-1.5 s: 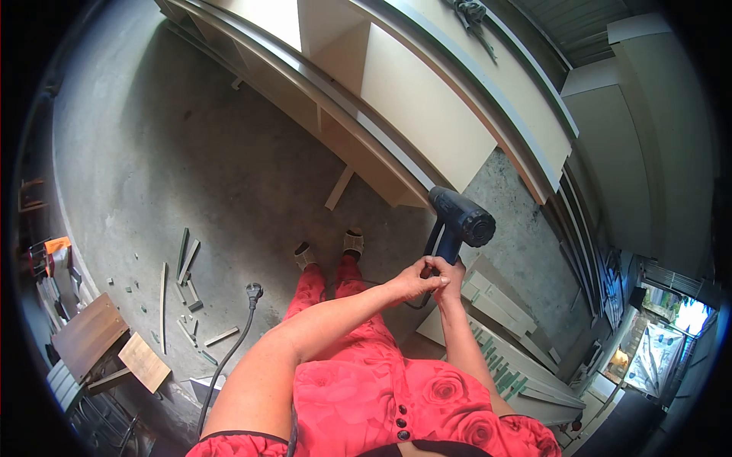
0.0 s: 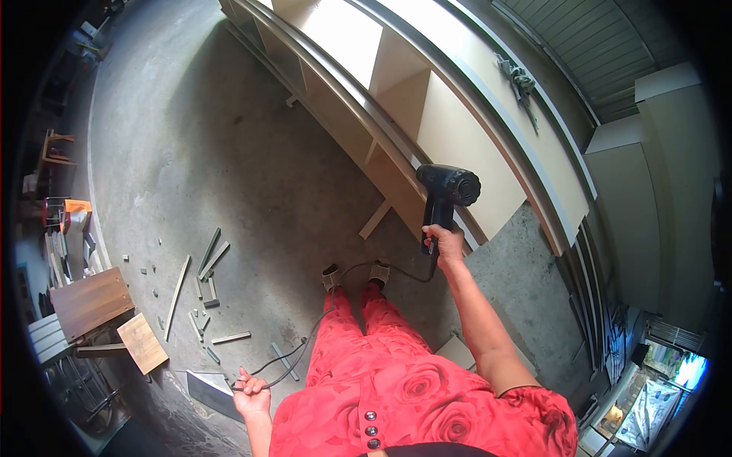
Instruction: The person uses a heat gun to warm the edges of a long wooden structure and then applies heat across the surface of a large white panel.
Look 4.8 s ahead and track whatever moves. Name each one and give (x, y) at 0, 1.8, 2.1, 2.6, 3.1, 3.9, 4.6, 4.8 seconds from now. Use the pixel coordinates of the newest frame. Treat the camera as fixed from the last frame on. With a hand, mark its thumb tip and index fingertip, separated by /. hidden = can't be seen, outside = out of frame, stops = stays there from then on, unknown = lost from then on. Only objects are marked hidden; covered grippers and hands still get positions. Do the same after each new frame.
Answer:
blue corded heat gun: (445, 190) (446, 182) (433, 168) (388, 119) (382, 117) (376, 110) (358, 81) (348, 65)
right hand: (428, 227)/(432, 224) (421, 215)/(423, 220) (405, 204)/(409, 206) (368, 156)/(368, 158) (361, 149)/(362, 153) (348, 133)/(353, 144) (333, 103)/(348, 108) (324, 87)/(335, 91)

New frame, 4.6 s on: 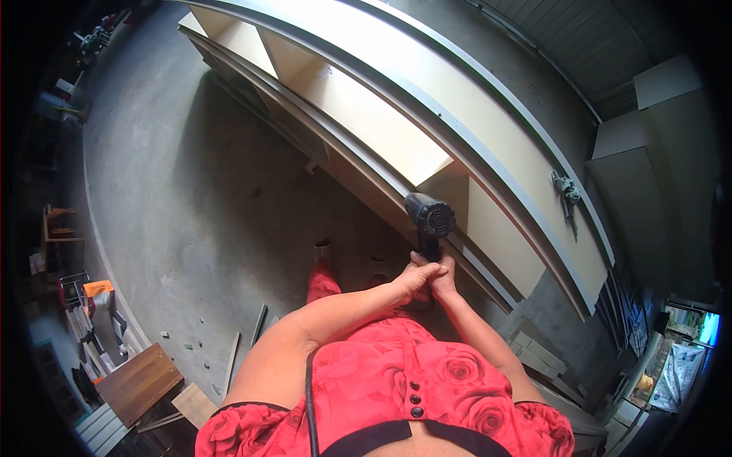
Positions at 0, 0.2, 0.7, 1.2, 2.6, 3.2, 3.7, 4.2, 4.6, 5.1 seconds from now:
blue corded heat gun: (429, 218) (414, 197) (405, 187) (405, 189) (403, 191) (363, 157) (349, 141) (348, 140) (350, 140) (355, 140)
left hand: (444, 269)/(434, 265) (426, 245)/(422, 245) (414, 233)/(412, 236) (412, 231)/(412, 236) (411, 230)/(415, 235) (375, 197)/(381, 202) (356, 174)/(366, 183) (350, 172)/(360, 184) (355, 170)/(364, 187) (364, 170)/(375, 184)
right hand: (415, 256)/(424, 251) (398, 234)/(408, 232) (388, 219)/(395, 221) (386, 226)/(387, 228) (392, 230)/(390, 228) (353, 194)/(363, 192) (347, 179)/(354, 173) (335, 177)/(346, 175) (338, 176)/(349, 171) (344, 177)/(356, 171)

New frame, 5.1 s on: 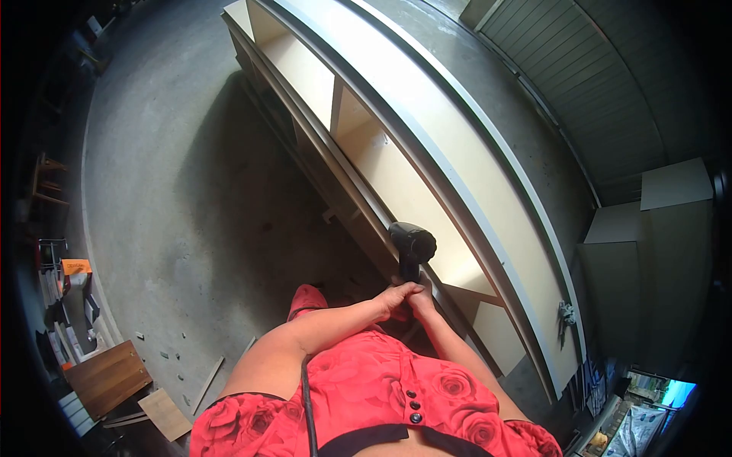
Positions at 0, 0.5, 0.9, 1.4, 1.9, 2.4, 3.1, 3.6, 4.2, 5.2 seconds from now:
blue corded heat gun: (412, 246) (387, 212) (360, 176) (361, 176) (358, 175) (330, 155) (307, 109) (315, 113) (316, 114) (277, 63)
left hand: (420, 286)/(418, 290) (394, 255)/(395, 262) (365, 216)/(368, 225) (366, 213)/(369, 221) (359, 210)/(365, 221) (326, 188)/(335, 201) (308, 130)/(318, 148) (316, 134)/(325, 150) (318, 135)/(329, 150) (275, 77)/(283, 88)
right hand: (395, 282)/(405, 274) (369, 247)/(380, 245) (342, 209)/(354, 210) (343, 209)/(354, 207) (338, 209)/(348, 206) (311, 188)/(323, 188) (294, 140)/(302, 141) (304, 146)/(316, 139) (307, 147)/(318, 144) (265, 90)/(272, 88)

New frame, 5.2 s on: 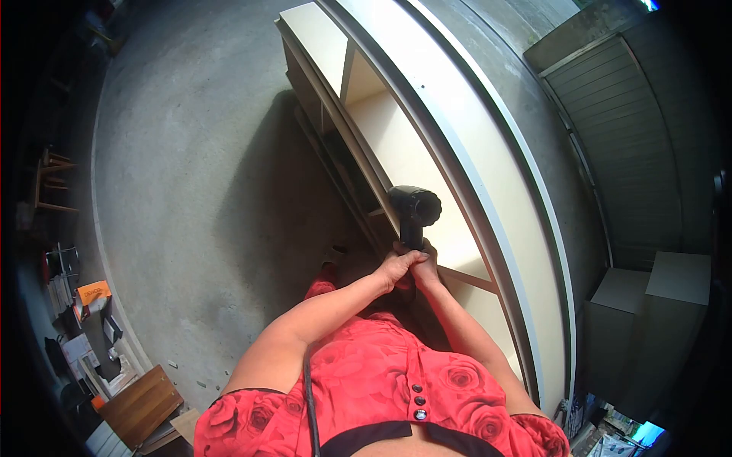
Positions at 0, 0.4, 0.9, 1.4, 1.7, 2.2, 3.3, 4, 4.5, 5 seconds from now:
blue corded heat gun: (413, 208) (410, 203) (407, 203) (399, 192) (375, 146) (363, 132) (365, 134) (556, 259) (536, 416) outside
left hand: (424, 255)/(422, 256) (417, 249)/(419, 252) (410, 248)/(414, 251) (404, 238)/(403, 238) (385, 192)/(386, 196) (373, 171)/(373, 175) (378, 184)/(378, 191) (427, 299)/(453, 278) (421, 394)/(437, 382) outside
right hand: (398, 248)/(405, 243) (393, 242)/(401, 235) (388, 237)/(396, 236) (381, 228)/(390, 227) (361, 187)/(367, 183) (350, 169)/(357, 168) (347, 176)/(359, 167) (501, 297)/(520, 280) (492, 437)/(506, 419) outside

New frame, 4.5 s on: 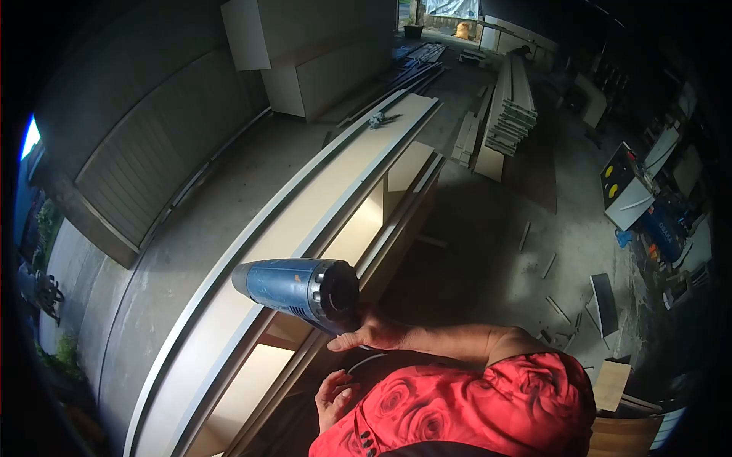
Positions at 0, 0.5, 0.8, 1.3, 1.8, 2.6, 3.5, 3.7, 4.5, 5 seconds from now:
blue corded heat gun: (304, 290) (525, 198) (535, 166) (522, 106) (529, 86) (483, 53) (403, 33) (385, 34) (350, 29) (339, 21)
left hand: (349, 392)/(341, 373) (496, 280)/(491, 272) (497, 241)/(491, 237) (506, 136)/(503, 133) (539, 102)/(530, 100) (494, 66)/(483, 64) (420, 42)/(405, 43) (405, 40)/(389, 42) unknown
right hand: (334, 346)/(326, 318) (537, 236)/(525, 228) (540, 194)/(535, 190) (518, 122)/(520, 123) (529, 96)/(528, 96) (482, 63)/(482, 61) (409, 39)/(407, 38) (394, 39)/(390, 39) (357, 34)/(354, 35) (345, 25)/(343, 25)

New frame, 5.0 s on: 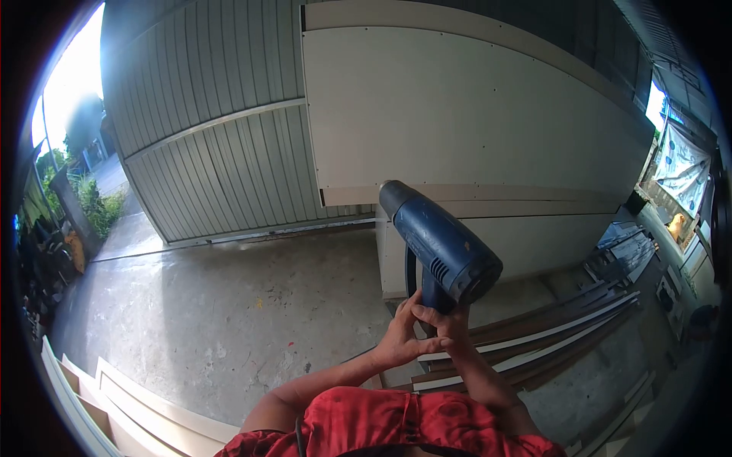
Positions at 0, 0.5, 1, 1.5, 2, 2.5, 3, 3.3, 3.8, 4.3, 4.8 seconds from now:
blue corded heat gun: (440, 246) (374, 67) (359, 39) (361, 39) (359, 41) (356, 41) (318, 42) (312, 42) (311, 45) (316, 51) (324, 57)
left hand: (445, 348)/(422, 288) (320, 254)/(313, 214) (274, 223)/(270, 210) (285, 216)/(286, 201) (309, 182)/(317, 163) (299, 182)/(307, 165) (301, 127)/(304, 112) (306, 89)/(301, 75) (309, 87)/(311, 71) (313, 97)/(315, 74) (312, 98)/(317, 73)
right hand: (420, 307)/(429, 286) (355, 111)/(367, 113) (345, 67)/(356, 70) (348, 66)/(358, 69) (346, 67)/(357, 70) (344, 69)/(354, 71) (307, 68)/(319, 73) (303, 69)/(315, 72) (301, 73)/(313, 74) (304, 79)/(320, 76) (310, 86)/(332, 80)

